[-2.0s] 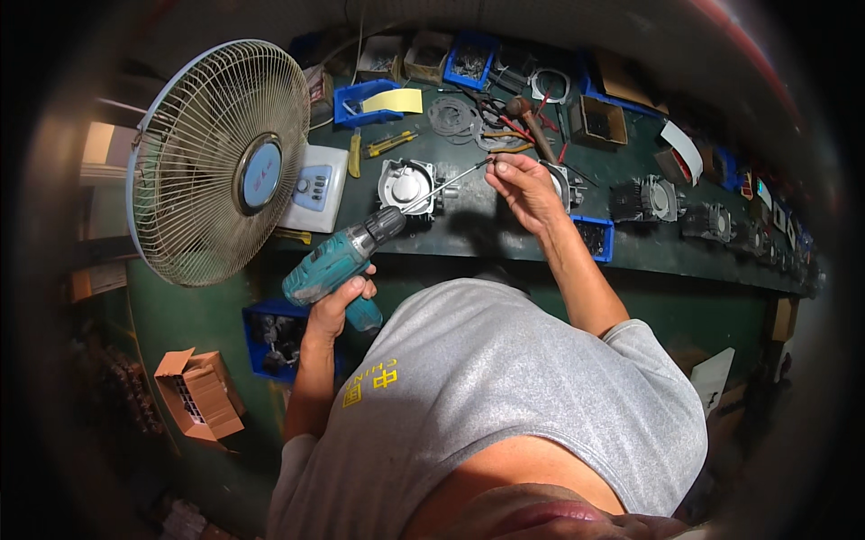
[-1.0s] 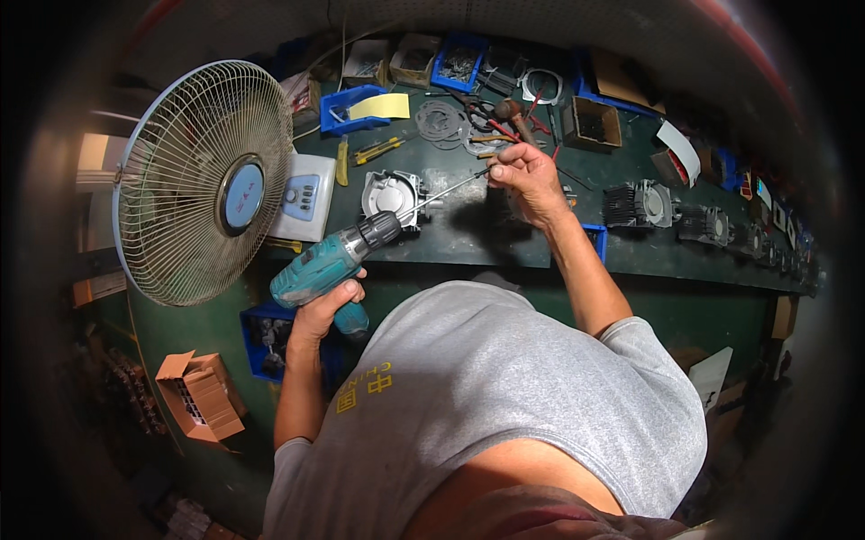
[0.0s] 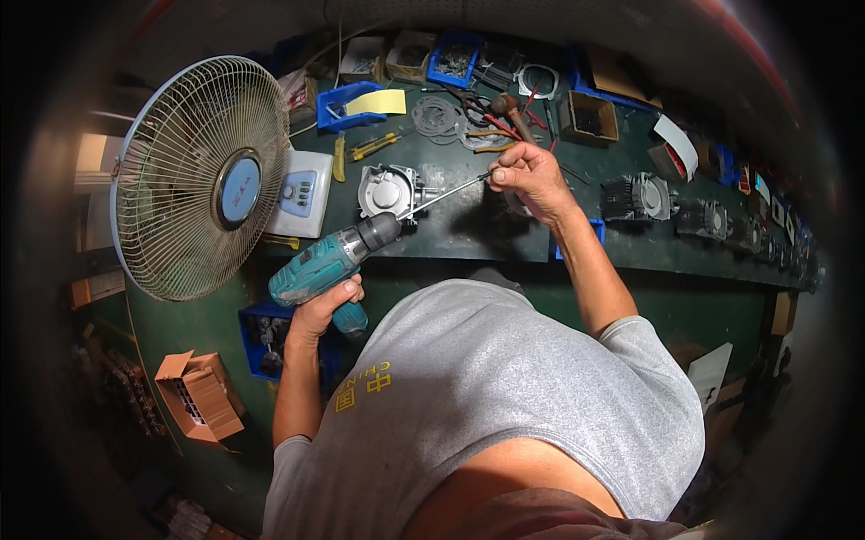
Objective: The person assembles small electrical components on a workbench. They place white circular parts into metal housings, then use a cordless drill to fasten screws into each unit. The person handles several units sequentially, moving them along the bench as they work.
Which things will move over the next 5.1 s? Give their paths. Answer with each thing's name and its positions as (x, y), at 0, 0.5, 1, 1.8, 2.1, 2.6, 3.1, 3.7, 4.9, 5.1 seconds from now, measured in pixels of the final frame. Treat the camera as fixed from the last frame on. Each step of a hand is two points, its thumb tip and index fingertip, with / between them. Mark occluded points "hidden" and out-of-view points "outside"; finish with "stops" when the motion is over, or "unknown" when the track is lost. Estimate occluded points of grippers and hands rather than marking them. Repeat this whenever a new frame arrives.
small black screw: (485, 175) (491, 181) (493, 172) (495, 164) (494, 159) (491, 153) (493, 154) (489, 152) (482, 147) (482, 146)
left hand: (354, 284)/(355, 275) (359, 289)/(360, 278) (361, 287)/(365, 276) (363, 281)/(366, 263) (367, 281)/(366, 262) (365, 281)/(364, 268) (365, 283)/(363, 268) (352, 273)/(362, 264) (350, 266)/(357, 258) (349, 265)/(356, 257)
right hand: (499, 172)/(504, 163) (502, 181)/(507, 167) (501, 174)/(499, 158) (507, 158)/(493, 153) (508, 151)/(494, 146) (505, 148)/(489, 140) (506, 150)/(490, 142) (503, 146)/(487, 140) (495, 141)/(481, 134) (493, 140)/(479, 134)

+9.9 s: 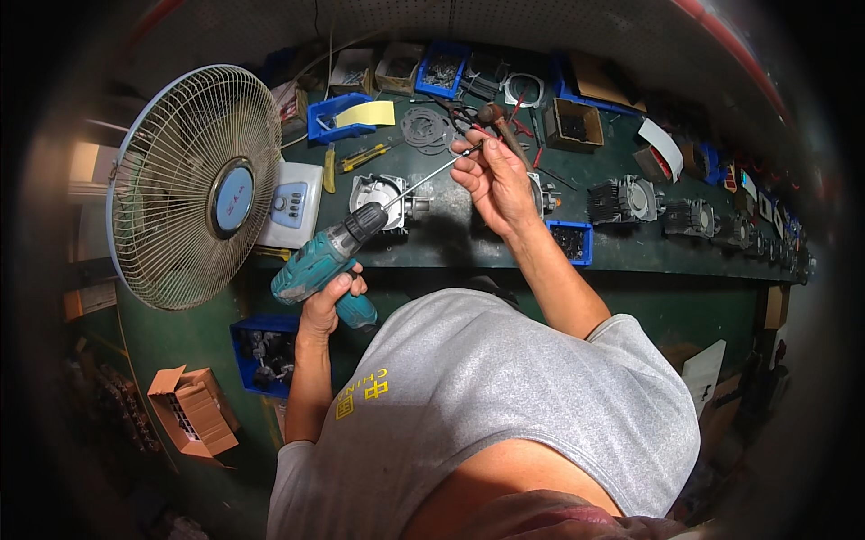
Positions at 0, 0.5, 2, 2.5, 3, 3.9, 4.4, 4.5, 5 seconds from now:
small black screw: (470, 150) (471, 150) (482, 170) (482, 171) (480, 172) (482, 175) (485, 175) stops
right hand: (493, 142)/(470, 136) (491, 145)/(476, 137) (493, 164)/(486, 164) (493, 166)/(485, 167) (490, 168)/(482, 166) (490, 174)/(481, 168) (491, 176)/(481, 170) stops

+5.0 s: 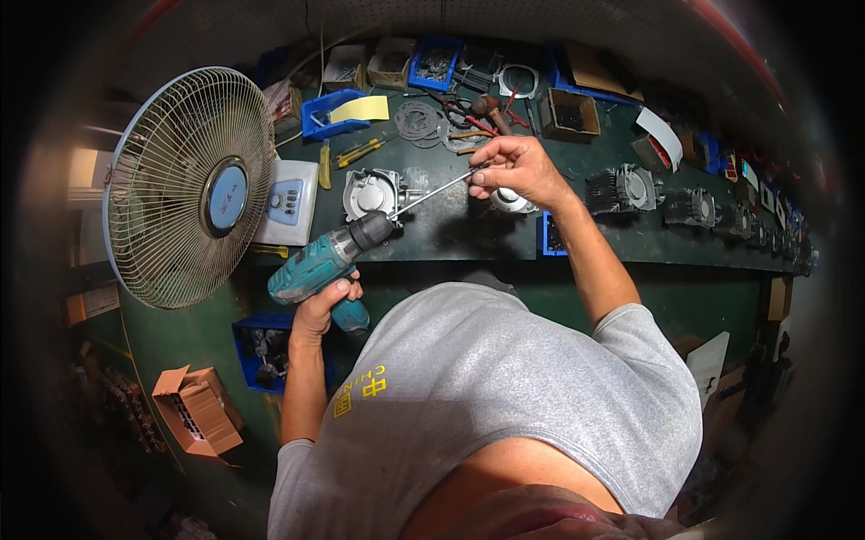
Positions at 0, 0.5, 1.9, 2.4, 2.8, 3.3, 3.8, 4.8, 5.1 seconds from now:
teal cordless drill: (323, 265) (325, 266) (291, 283) (282, 253) (295, 184) (307, 144) (317, 144) (319, 150) (323, 150)
small black screw: (481, 166) (482, 168) (372, 182) hidden hidden hidden hidden hidden hidden
left hand: (345, 284)/(352, 271) (347, 284)/(354, 271) (314, 285)/(313, 278) (306, 261)/(303, 262) (311, 212)/(308, 185) (318, 177)/(320, 154) (337, 176)/(333, 163) (314, 186)/(323, 168) (319, 184)/(329, 166)
right hand: (479, 173)/(475, 163) (483, 173)/(474, 161) (394, 202)/(400, 171) stops

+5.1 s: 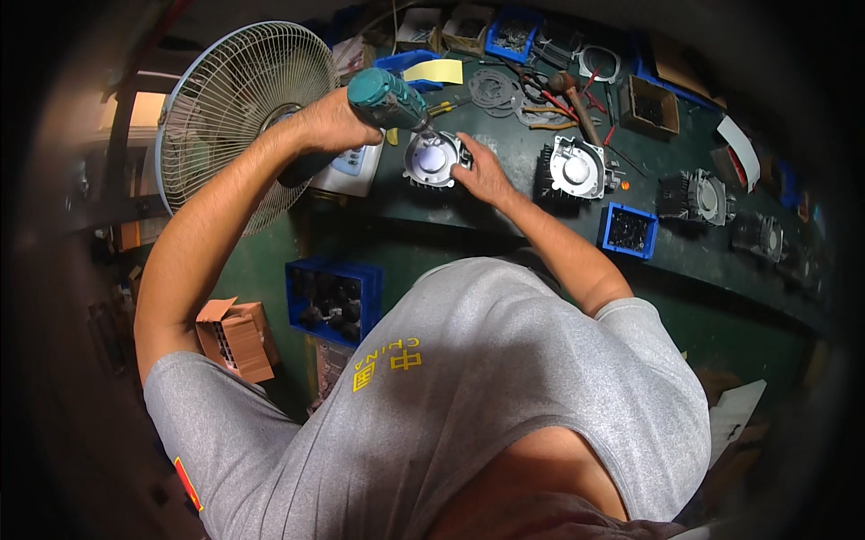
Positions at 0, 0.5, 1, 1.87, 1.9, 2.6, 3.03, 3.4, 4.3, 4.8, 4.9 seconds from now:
teal cordless drill: (381, 104) (361, 106) (348, 195) (445, 240) (447, 247) (461, 241) (459, 238) (463, 229) (526, 223) (614, 224) (636, 228)
left hand: (374, 136)/(386, 120) (386, 136)/(385, 126) (374, 211)/(371, 203) (471, 261)/(460, 236) (475, 263)/(462, 237) (487, 259)/(479, 238) (486, 254)/(478, 234) (491, 247)/(482, 228) (542, 251)/(541, 240) (616, 256)/(621, 242) (638, 255)/(642, 241)
right hand: (457, 166)/(462, 134) (455, 167)/(460, 134) (486, 188)/(496, 158) (612, 234)/(619, 221) (610, 233)/(617, 218) (619, 223)/(621, 220) (624, 182)/(625, 173) (623, 191)/(623, 183) (647, 287)/(649, 282) (680, 273)/(680, 268) (692, 272)/(692, 266)

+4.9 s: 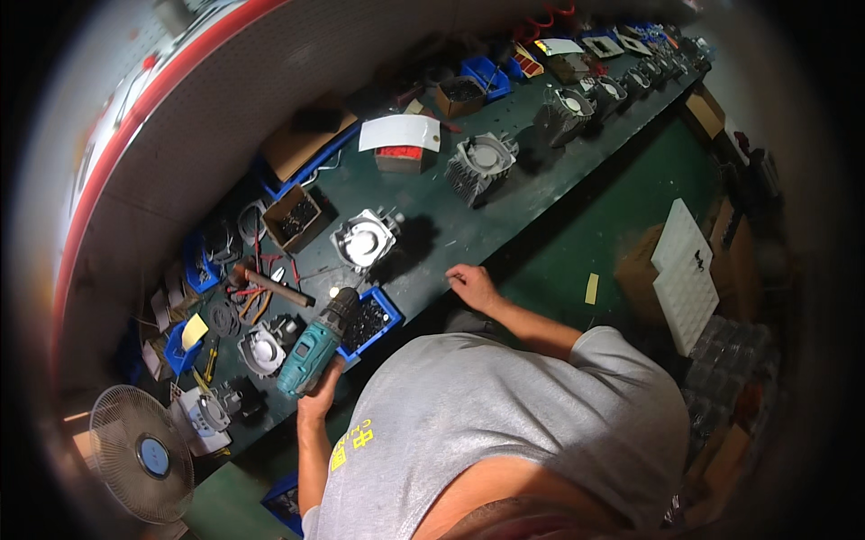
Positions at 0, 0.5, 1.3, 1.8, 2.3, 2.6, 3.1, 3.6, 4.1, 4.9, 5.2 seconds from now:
teal cordless drill: (314, 351) (362, 304) (409, 238) (414, 238) (423, 255) (428, 267) (384, 411) (379, 504) (309, 510) (246, 509) (239, 506)
left hand: (337, 364)/(330, 351) (387, 314)/(381, 299) (439, 239)/(423, 237) (443, 238)/(428, 234) (455, 252)/(441, 246) (457, 262)/(440, 254) (415, 400)/(397, 394) (393, 495)/(381, 489) (318, 501)/(312, 496) (254, 507)/(253, 499) (248, 505)/(246, 496)
right hand: (451, 279)/(449, 274) (528, 215)/(530, 210) (516, 137)/(512, 132) (498, 141)/(499, 137) (494, 137)/(497, 134) (503, 114)/(501, 114) (409, 141)/(401, 138) (310, 386)/(306, 383) (255, 408)/(257, 408) (226, 422)/(229, 423) (221, 425)/(221, 426)

